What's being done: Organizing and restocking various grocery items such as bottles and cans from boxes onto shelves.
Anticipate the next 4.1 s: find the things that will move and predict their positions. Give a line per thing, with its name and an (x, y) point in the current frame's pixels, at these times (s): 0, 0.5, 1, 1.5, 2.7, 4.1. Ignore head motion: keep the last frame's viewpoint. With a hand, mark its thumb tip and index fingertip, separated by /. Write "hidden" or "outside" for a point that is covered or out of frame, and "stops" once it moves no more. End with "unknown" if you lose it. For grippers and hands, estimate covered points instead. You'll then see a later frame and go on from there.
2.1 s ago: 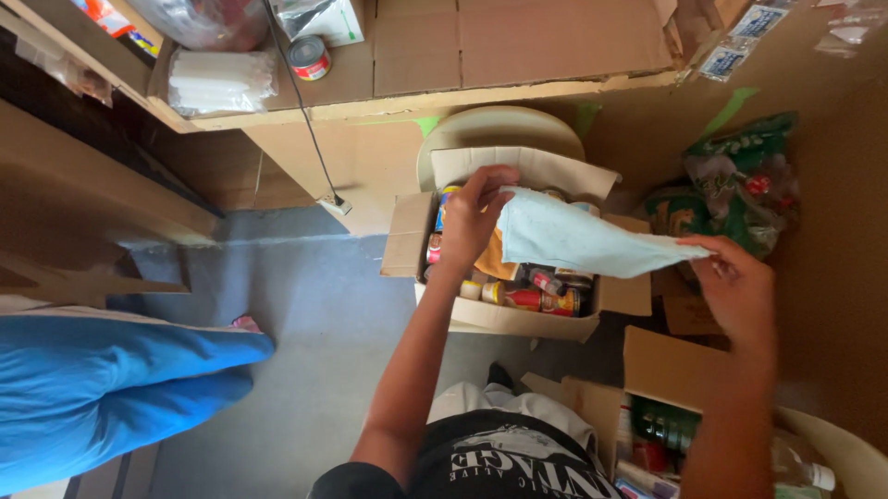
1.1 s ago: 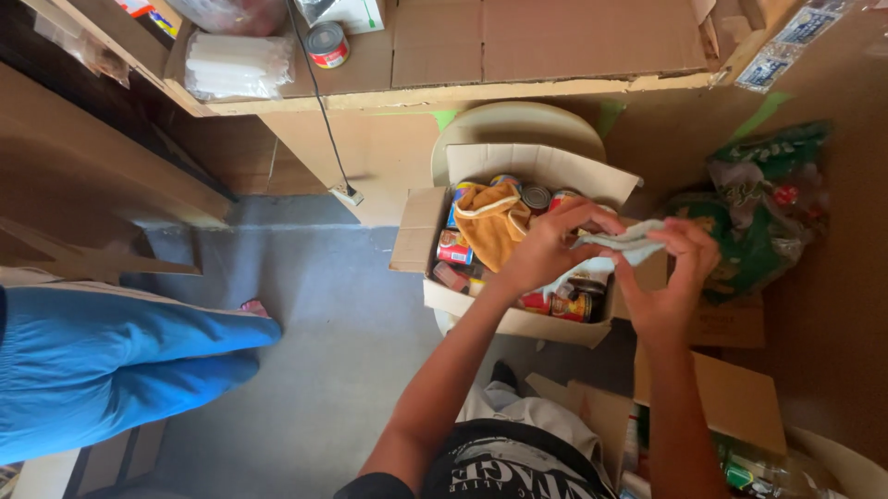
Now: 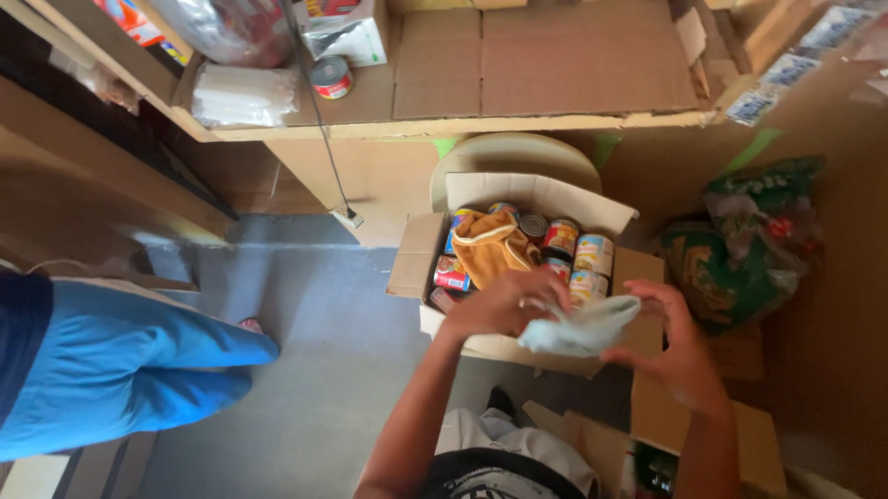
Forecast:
pale blue-green cloth: (580, 327) (671, 313) (613, 281) (615, 285) (652, 296) (554, 287)
blue and white Doreen milk can: (588, 287) (588, 287) (588, 287) (588, 287) (547, 291) hidden
left hand: (558, 316)/(567, 302) (552, 299)/(553, 285) (571, 333)/(569, 317) (557, 331)/(554, 312) (515, 263)/(557, 276) (572, 278)/(566, 249)
right hand: (603, 350)/(630, 302) (672, 302)/(682, 287) (581, 325)/(603, 271) (595, 328)/(607, 278) (572, 355)/(587, 303) (560, 297)/(589, 279)

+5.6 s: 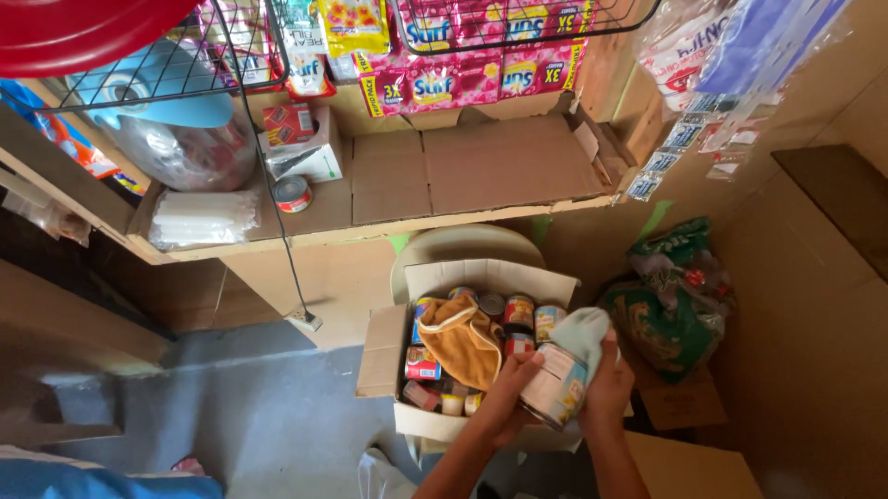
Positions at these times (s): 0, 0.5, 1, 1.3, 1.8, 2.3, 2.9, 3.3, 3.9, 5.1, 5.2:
pale blue-green cloth: (583, 337) (616, 342) (509, 390) (565, 385) (544, 363) (567, 374) (578, 364) (625, 330) (548, 342) (536, 380) (545, 377)
blue and white Doreen milk can: (555, 384) (537, 383) (540, 389) (541, 393) (523, 357) (542, 399) (541, 369) (529, 360) (537, 376) (537, 392) (537, 393)
left hand: (532, 360)/(538, 362) (510, 363)/(552, 368) (515, 375)/(520, 358) (537, 368)/(531, 347) (535, 373)/(524, 343) (526, 367)/(539, 345) (556, 366)/(529, 337) (498, 338)/(536, 338) (522, 347)/(523, 329) (519, 351)/(548, 350) (514, 355)/(540, 353)
right hand: (609, 339)/(586, 341) (661, 334)/(629, 318) (526, 370)/(542, 337) (579, 352)/(542, 348) (556, 361)/(549, 354) (578, 350)/(557, 342) (575, 357)/(563, 353) (646, 324)/(630, 335) (573, 327)/(572, 307) (535, 391)/(536, 337) (555, 383)/(543, 346)

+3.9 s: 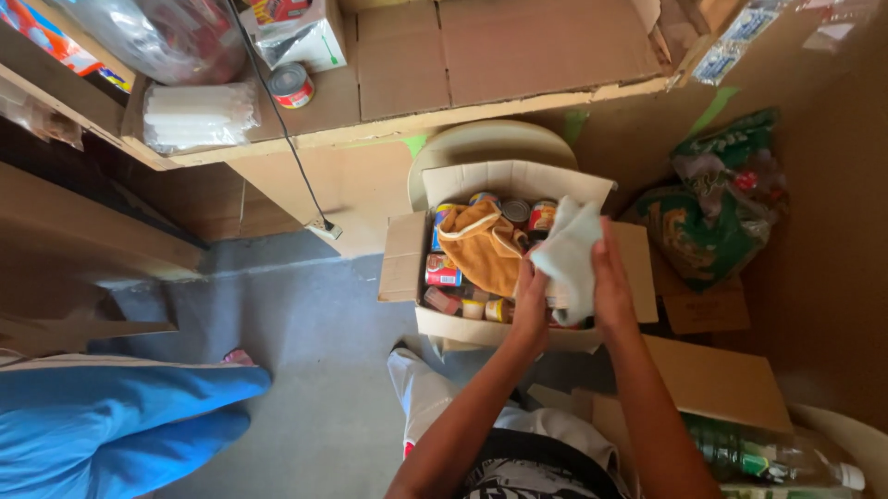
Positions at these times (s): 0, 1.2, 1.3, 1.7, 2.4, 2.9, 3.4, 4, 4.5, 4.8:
pale blue-green cloth: (569, 258) (553, 298) (562, 294) (648, 253) (675, 222) (575, 288) (579, 274) (572, 287) (539, 271) (539, 271)
blue and white Doreen milk can: (555, 294) (552, 309) (552, 310) (570, 284) (554, 286) (545, 269) (596, 302) (523, 231) (569, 120) (588, 47)
left hand: (541, 264)/(543, 244) (537, 267)/(569, 266) (531, 271)/(560, 269) (587, 308)/(551, 241) (556, 277)/(547, 247) (517, 247)/(562, 253) (619, 332)/(586, 266) (546, 222)/(516, 189) (572, 74)/(556, 29) (585, 13)/outside
right hand: (602, 243)/(601, 220) (554, 311)/(559, 254) (575, 301)/(565, 263) (701, 233)/(632, 217) (708, 226)/(674, 198) (583, 304)/(574, 287) (591, 274)/(559, 266) (593, 278)/(575, 269) (564, 125)/(590, 89) (570, 30)/outside

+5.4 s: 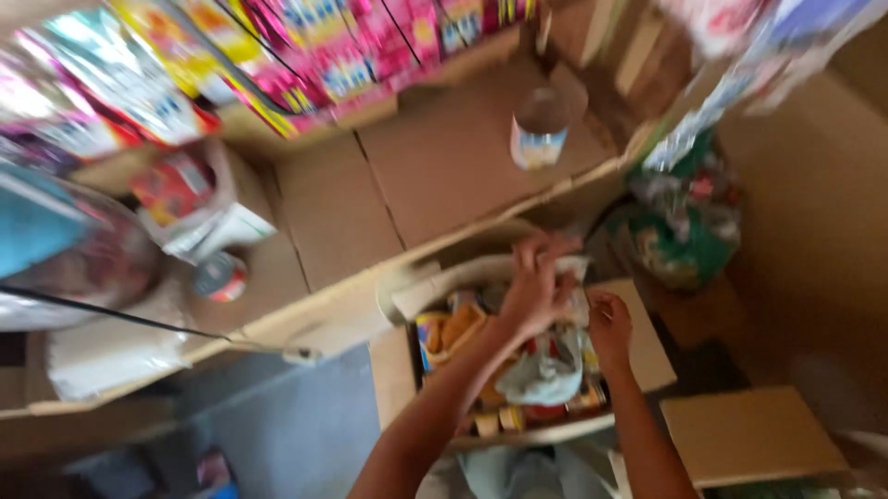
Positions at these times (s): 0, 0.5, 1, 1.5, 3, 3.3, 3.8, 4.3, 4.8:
pale blue-green cloth: (544, 371) (567, 397) (567, 396) (570, 401) (523, 386) (520, 373) (517, 369) (564, 427) (625, 383)
blue and white Doreen milk can: (585, 328) (585, 328) (598, 341) (524, 386) (523, 408) (520, 408) (523, 403) (538, 390) (530, 387)
left hand: (571, 270)/(571, 244) (575, 393)/(580, 354) (556, 373)/(551, 357) (493, 382)/(520, 391) (487, 376)/(520, 380) (484, 381)/(512, 380) (482, 382)/(510, 383) (490, 377)/(520, 390) (493, 386)/(521, 392)
right hand: (596, 307)/(596, 294) (592, 365)/(597, 305) (599, 389)/(620, 341) (553, 447)/(543, 414) (504, 411)/(503, 380) (502, 398)/(506, 368) (505, 390)/(501, 364) (561, 450)/(557, 424) (637, 397)/(619, 377)

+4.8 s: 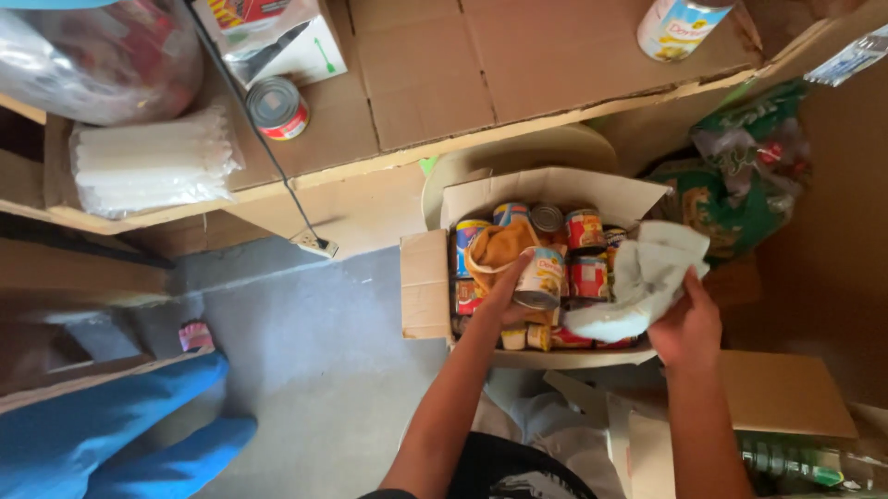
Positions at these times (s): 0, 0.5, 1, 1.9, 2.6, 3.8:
pale blue-green cloth: (641, 281) (543, 281) (579, 270) (596, 285) (546, 268) (548, 253)
left hand: (529, 250)/(554, 262) (506, 257)/(539, 257) (517, 262)/(540, 259) (522, 252)/(536, 255) (510, 261)/(526, 261) (517, 244)/(545, 243)
right hand: (689, 270)/(671, 251) (534, 316)/(522, 286) (587, 285)/(579, 241) (610, 280)/(615, 262) (534, 298)/(516, 284) (563, 281)/(542, 245)

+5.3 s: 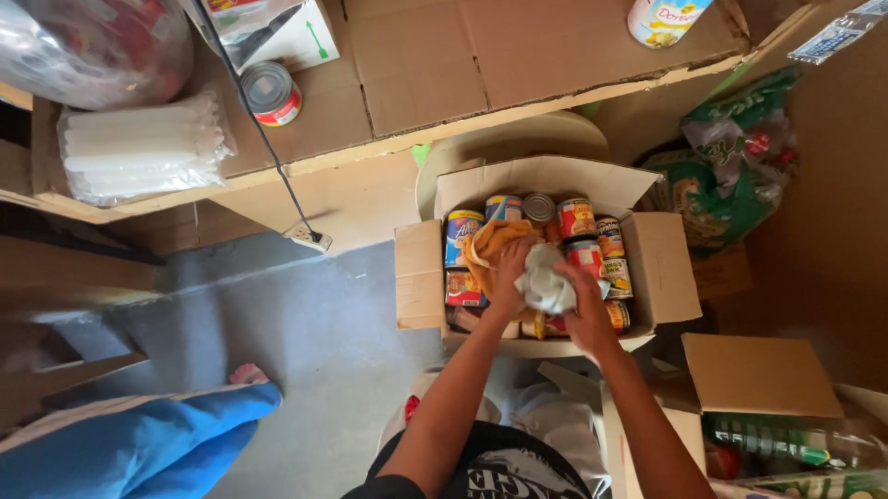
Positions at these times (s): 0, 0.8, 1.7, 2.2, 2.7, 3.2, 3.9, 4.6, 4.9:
pale blue-green cloth: (545, 279) (568, 297) stops
blue and white Doreen milk can: (666, 18) (666, 18) (666, 18) (666, 18) outside outside outside outside outside
blue and white Doreen milk can: hidden (552, 250) (718, 192) hidden outside outside outside stops
left hand: (544, 274)/(534, 239) (555, 265)/(529, 222) (571, 120)/(608, 110) (636, 41)/outside (653, 34)/(617, 5) (656, 18)/outside (651, 52)/outside (664, 82)/(651, 19) (540, 233)/(538, 203)
right hand: (568, 310)/(559, 265) (571, 328)/(584, 264) (602, 196)/(606, 122) outside outside outside (657, 89)/(653, 63) (646, 153)/(640, 94) (592, 165)/(582, 133)

